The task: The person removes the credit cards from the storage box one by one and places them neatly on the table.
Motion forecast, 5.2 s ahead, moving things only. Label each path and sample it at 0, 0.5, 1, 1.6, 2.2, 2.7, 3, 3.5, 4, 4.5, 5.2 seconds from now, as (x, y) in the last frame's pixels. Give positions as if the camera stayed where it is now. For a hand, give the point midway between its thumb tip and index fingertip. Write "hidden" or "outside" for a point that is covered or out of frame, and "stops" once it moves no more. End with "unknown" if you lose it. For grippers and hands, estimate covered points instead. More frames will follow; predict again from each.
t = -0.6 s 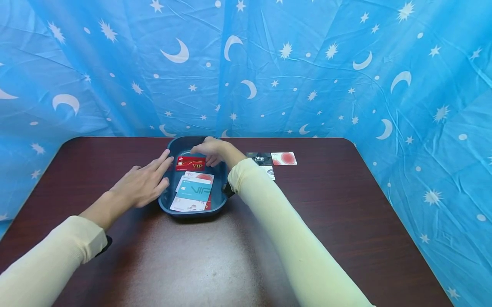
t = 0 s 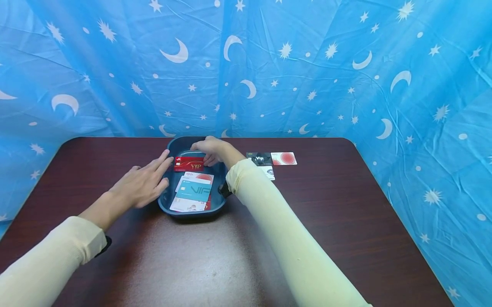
red VIP card: (189, 165) (188, 164) (187, 161) (186, 158) (202, 152) (231, 157) (248, 160) (273, 165) (289, 167) stops
right hand: (192, 147) (193, 147) (191, 151) (187, 149) (204, 141) (232, 145) (250, 149) (275, 155) (293, 157) (296, 159) (293, 164)

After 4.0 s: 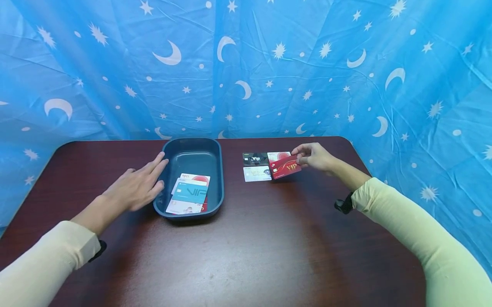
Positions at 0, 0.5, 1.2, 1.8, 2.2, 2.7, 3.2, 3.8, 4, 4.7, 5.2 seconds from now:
right hand: (290, 157) (292, 159) (289, 163) (290, 166) (289, 163) (267, 144) (223, 146) (197, 162) (194, 164) (186, 173) (182, 177)

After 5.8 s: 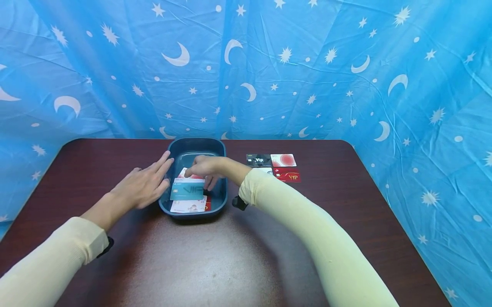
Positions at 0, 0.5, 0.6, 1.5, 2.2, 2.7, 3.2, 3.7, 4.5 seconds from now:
teal VIP card: (188, 191) (187, 190) (186, 190) (185, 187) (196, 177) (219, 173) (242, 172) (258, 182) (265, 188)
right hand: (182, 173) (183, 172) (184, 171) (185, 174) (198, 164) (221, 161) (246, 163) (262, 174) (269, 180)

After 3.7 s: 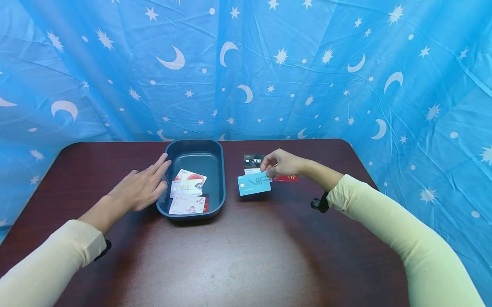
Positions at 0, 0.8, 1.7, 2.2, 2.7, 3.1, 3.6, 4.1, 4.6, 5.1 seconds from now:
teal VIP card: (254, 183) (262, 189) (258, 194) (254, 194) stops
right hand: (260, 174) (267, 180) (265, 184) (265, 183) (247, 161) (211, 156) (191, 164) (185, 167) (182, 168) (180, 169)

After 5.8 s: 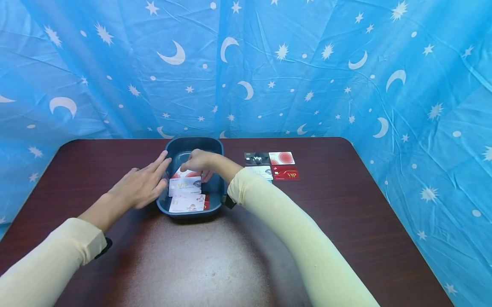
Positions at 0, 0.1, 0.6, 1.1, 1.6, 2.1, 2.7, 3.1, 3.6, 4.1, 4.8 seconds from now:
white VIP card with gold lettering: (185, 185) (185, 185) (184, 186) (188, 181) (206, 168) (230, 162) (261, 166) (281, 174) (292, 184) stops
right hand: (179, 168) (178, 168) (182, 177) (190, 170) (210, 158) (235, 153) (264, 157) (283, 165) (293, 176) (294, 180) (289, 181)

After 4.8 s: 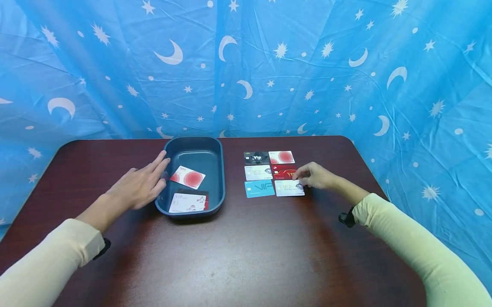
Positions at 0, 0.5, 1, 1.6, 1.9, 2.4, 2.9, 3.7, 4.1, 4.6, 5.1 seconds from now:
right hand: (289, 181) (289, 172) (256, 149) (208, 155) (197, 161) (189, 175) (182, 184) (178, 182) (174, 181) (175, 180) (176, 185)

